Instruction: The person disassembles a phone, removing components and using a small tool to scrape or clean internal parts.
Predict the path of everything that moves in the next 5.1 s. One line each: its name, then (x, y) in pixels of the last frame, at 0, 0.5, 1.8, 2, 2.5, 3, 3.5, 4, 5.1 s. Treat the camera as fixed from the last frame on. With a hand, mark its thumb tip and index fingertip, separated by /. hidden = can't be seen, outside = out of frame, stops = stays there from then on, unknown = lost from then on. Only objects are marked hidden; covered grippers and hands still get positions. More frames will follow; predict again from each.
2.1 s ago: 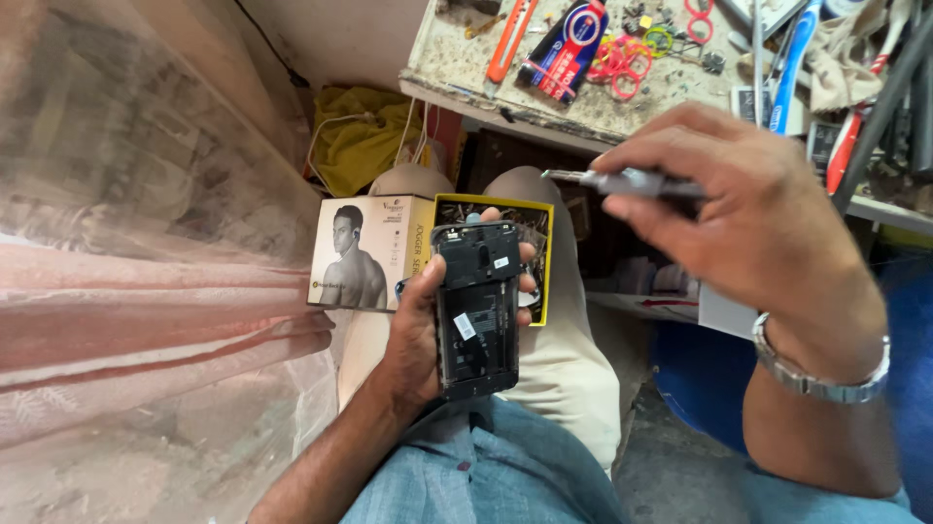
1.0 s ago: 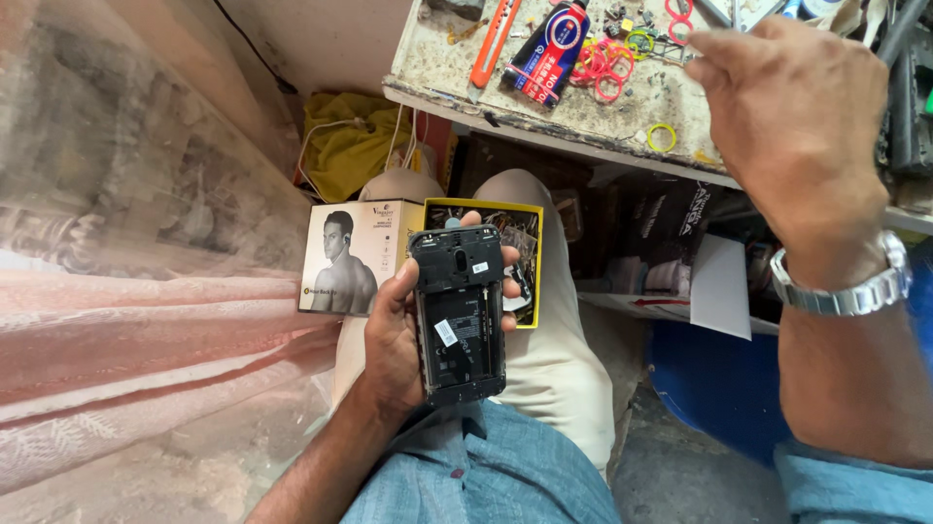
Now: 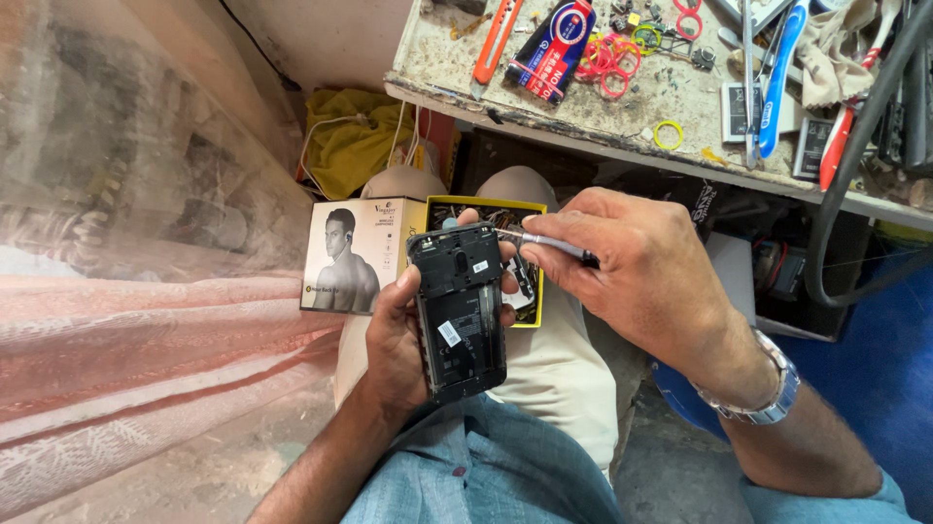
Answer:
opened smartphone: (459, 314) (463, 315) (463, 320) (466, 327) (467, 321) (464, 318) (469, 321) (473, 324) (487, 334)
silver precision screwdriver: (561, 247) (554, 250) (541, 257) (524, 275) (558, 240) (633, 163) (530, 277) (532, 278) (530, 296)
black plastic motherboard cover: (458, 259) (461, 263) (462, 273) (468, 284) (502, 243) (652, 56) stops
left hand: (411, 266)/(472, 215) (421, 272)/(474, 218) (416, 293)/(476, 228) (421, 288)/(499, 275) (392, 253)/(506, 243) (453, 349)/(471, 212) (462, 349)/(481, 234) (469, 350)/(491, 241) (423, 299)/(474, 226)
right hand: (529, 258)/(531, 228) (528, 262)/(531, 235) (525, 286)/(507, 221) (505, 309)/(473, 237) (537, 278)/(528, 198) (587, 179)/(611, 163) (495, 298)/(487, 269) (498, 303)/(495, 278) (525, 314)/(505, 300)

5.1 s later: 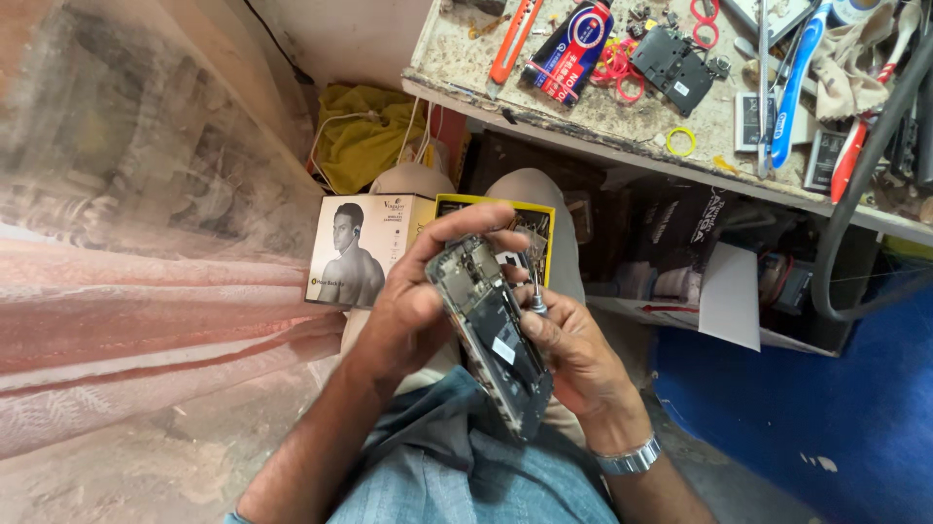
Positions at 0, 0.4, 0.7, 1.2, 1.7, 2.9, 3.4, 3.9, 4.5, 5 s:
opened smartphone: (491, 335) (481, 351) (484, 340) (491, 338) (510, 319) (477, 384) (456, 348) (460, 260) (466, 254) (457, 268)
silver precision screwdriver: (536, 300) (528, 309) (557, 308) (532, 307) (545, 289) (522, 345) (611, 256) (753, 52) (736, 73) (736, 73)
left hand: (431, 294)/(484, 225) (409, 366)/(438, 314) (463, 337)/(463, 294) (460, 305)/(464, 275) (490, 273)/(490, 258) (429, 351)/(451, 330) (438, 283)/(426, 281) (464, 194)/(443, 189) (470, 173)/(458, 185) (439, 175)/(444, 191)
right hand: (531, 317)/(511, 303) (519, 325)/(503, 308) (525, 312)/(528, 300) (504, 312)/(499, 292) (522, 294)/(512, 280) (493, 346)/(484, 320) (584, 283)/(603, 218) (738, 63)/(758, 47) (486, 301)/(494, 263) (487, 342)/(504, 273)

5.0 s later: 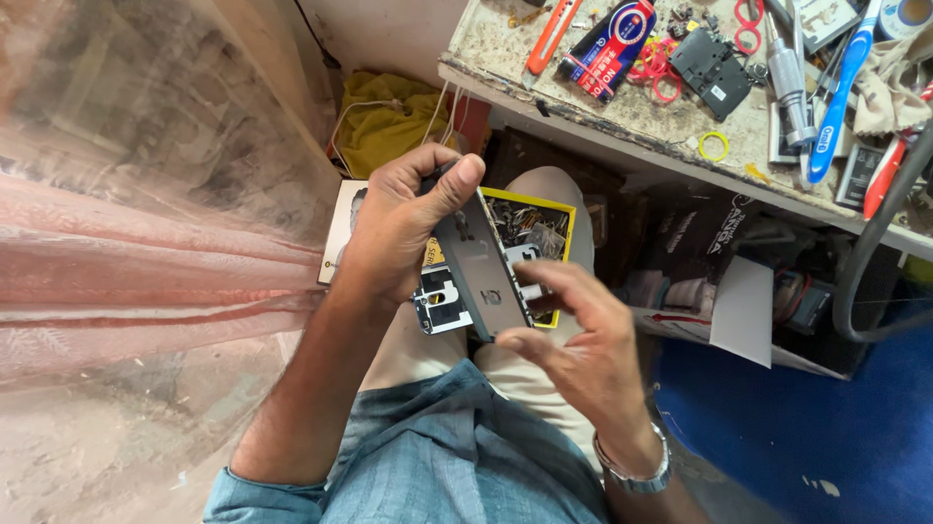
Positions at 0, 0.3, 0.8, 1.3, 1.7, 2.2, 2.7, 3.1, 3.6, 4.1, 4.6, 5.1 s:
opened smartphone: (478, 259) (477, 266) (474, 275) (474, 295) (476, 300) (480, 303) (463, 306) (462, 309) (490, 291) (476, 285) (488, 280) (471, 262)
left hand: (469, 164)/(471, 181) (463, 164)/(466, 181) (447, 180)/(453, 189) (445, 188)/(458, 204) (448, 193)/(462, 209) (451, 199)/(467, 210) (396, 233)/(438, 233) (380, 246)/(448, 204) (534, 266)/(469, 164) (503, 264)/(473, 177) (465, 238)/(476, 197) (440, 224)/(450, 205)
right hand: (503, 335)/(525, 269) (585, 393)/(590, 322) (639, 460)/(631, 419) (609, 396)/(621, 398) (570, 339)/(565, 333) (495, 332)/(504, 289) (505, 307)/(513, 274) (501, 306)/(466, 304) (497, 296)/(457, 299) (507, 329)/(455, 297) (520, 324)/(454, 291) (509, 315)/(477, 259)

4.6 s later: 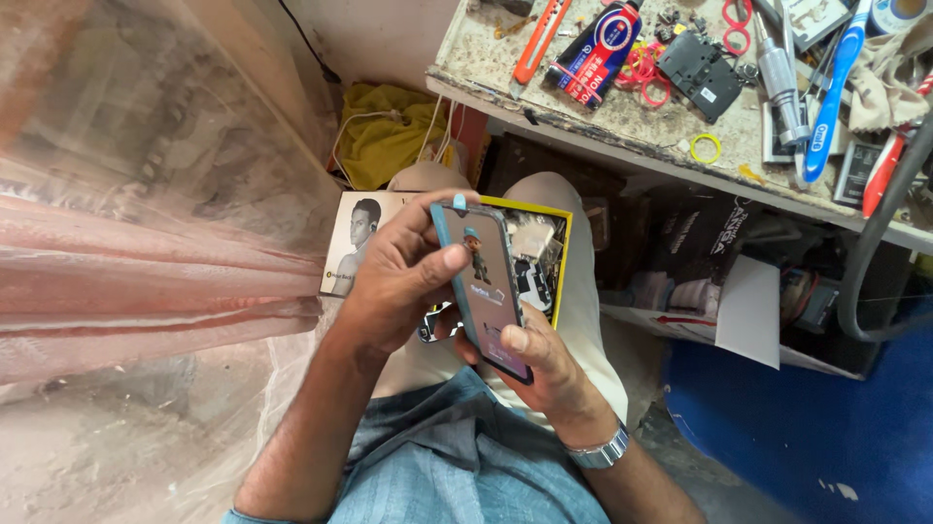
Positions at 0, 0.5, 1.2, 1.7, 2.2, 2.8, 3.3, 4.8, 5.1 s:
opened smartphone: (484, 288) (467, 270) (450, 253) (456, 256) (453, 255) (412, 247) (374, 255) (348, 270) (373, 287)
phone back cover with white lining: (528, 285) (528, 285) (528, 285) (528, 285) (528, 285) (528, 285) (471, 293) (643, 276) (823, 113)
left hand: (458, 247)/(470, 205) (434, 234)/(444, 213) (420, 208)/(431, 181) (430, 212)/(442, 188) (428, 214)/(439, 187) (373, 211)/(387, 169) (332, 213)/(346, 174) (301, 234)/(319, 199) (333, 245)/(351, 212)
right hand: (516, 332)/(452, 299) (505, 323)/(474, 266) (558, 279)/(568, 252) (563, 266)/(569, 249) (561, 266)/(567, 249) (558, 266)/(566, 247) (508, 258)/(504, 243) (723, 266)/(724, 255) (926, 151)/(928, 148)

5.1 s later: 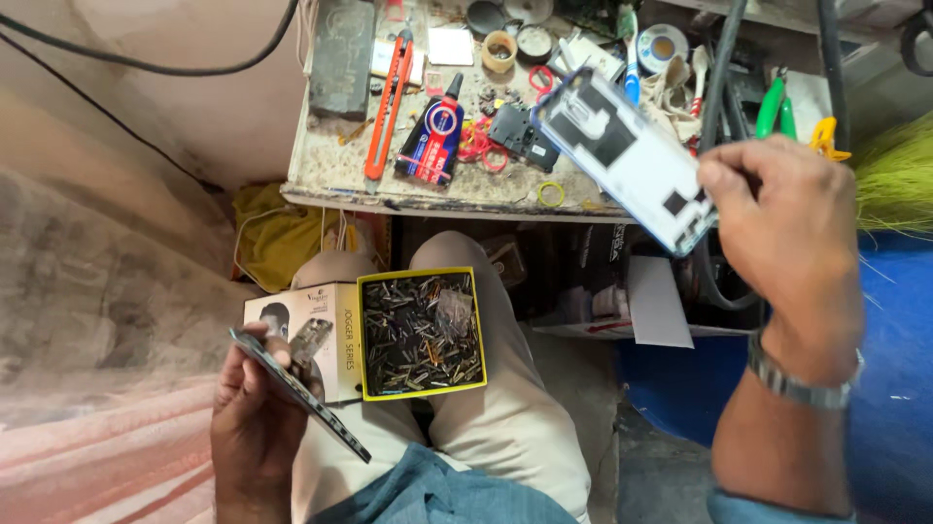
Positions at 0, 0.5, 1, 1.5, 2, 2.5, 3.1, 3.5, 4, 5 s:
opened smartphone: (300, 394) (313, 400) (335, 387) (283, 398) (244, 416) (217, 439) (144, 490) (161, 481) (222, 438) (254, 420)
phone back cover with white lining: (627, 160) (604, 80) (614, 133) stops
yellow earphone box holding screws and bits: (364, 339) (364, 339) (364, 339) (364, 339) (364, 339) (364, 339) (378, 339) (416, 326) (428, 323) (444, 357)
left hand: (249, 367)/(261, 328) (264, 367)/(276, 330) (286, 365)/(294, 323) (226, 379)/(230, 334) (182, 403)/(186, 358) (153, 444)/(157, 398) (58, 511)/(65, 464) (81, 501)/(87, 456) (160, 448)/(165, 398) (219, 406)/(233, 364)
right hand: (711, 170)/(713, 167) (669, 101)/(671, 102) (592, 229)/(602, 229) (418, 404)/(417, 384) (328, 404)/(313, 376) (289, 394)/(306, 348) (307, 416)/(272, 354) (395, 395)/(400, 356) (489, 356)/(501, 334) (505, 335)/(484, 324)

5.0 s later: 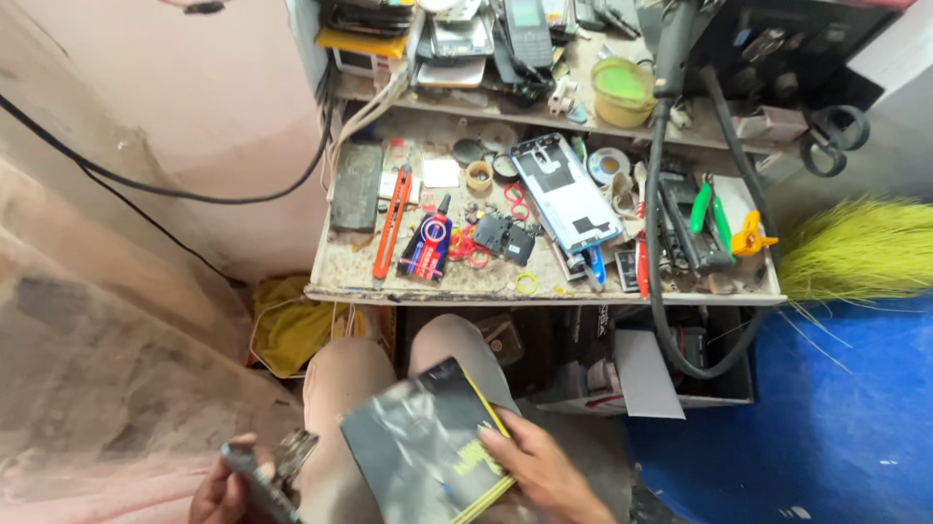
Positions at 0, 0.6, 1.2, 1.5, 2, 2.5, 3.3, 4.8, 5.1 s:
opened smartphone: (262, 488) (272, 442) (340, 438) (436, 400) (414, 415) (436, 414) (480, 428) (442, 404) (441, 401)
yellow earphone box holding screws and bits: (430, 444) outside outside hidden hidden hidden hidden hidden hidden
left hand: (233, 475)/(248, 434) (255, 441)/(263, 398) (310, 423)/(323, 385) (413, 378)/(427, 338) (389, 401)/(388, 369) (411, 411)/(411, 371) (464, 442)/(456, 382) (481, 416)/(394, 341) (481, 417)/(396, 343)
right hand: (482, 432)/(467, 414) outside/(632, 2) outside unknown

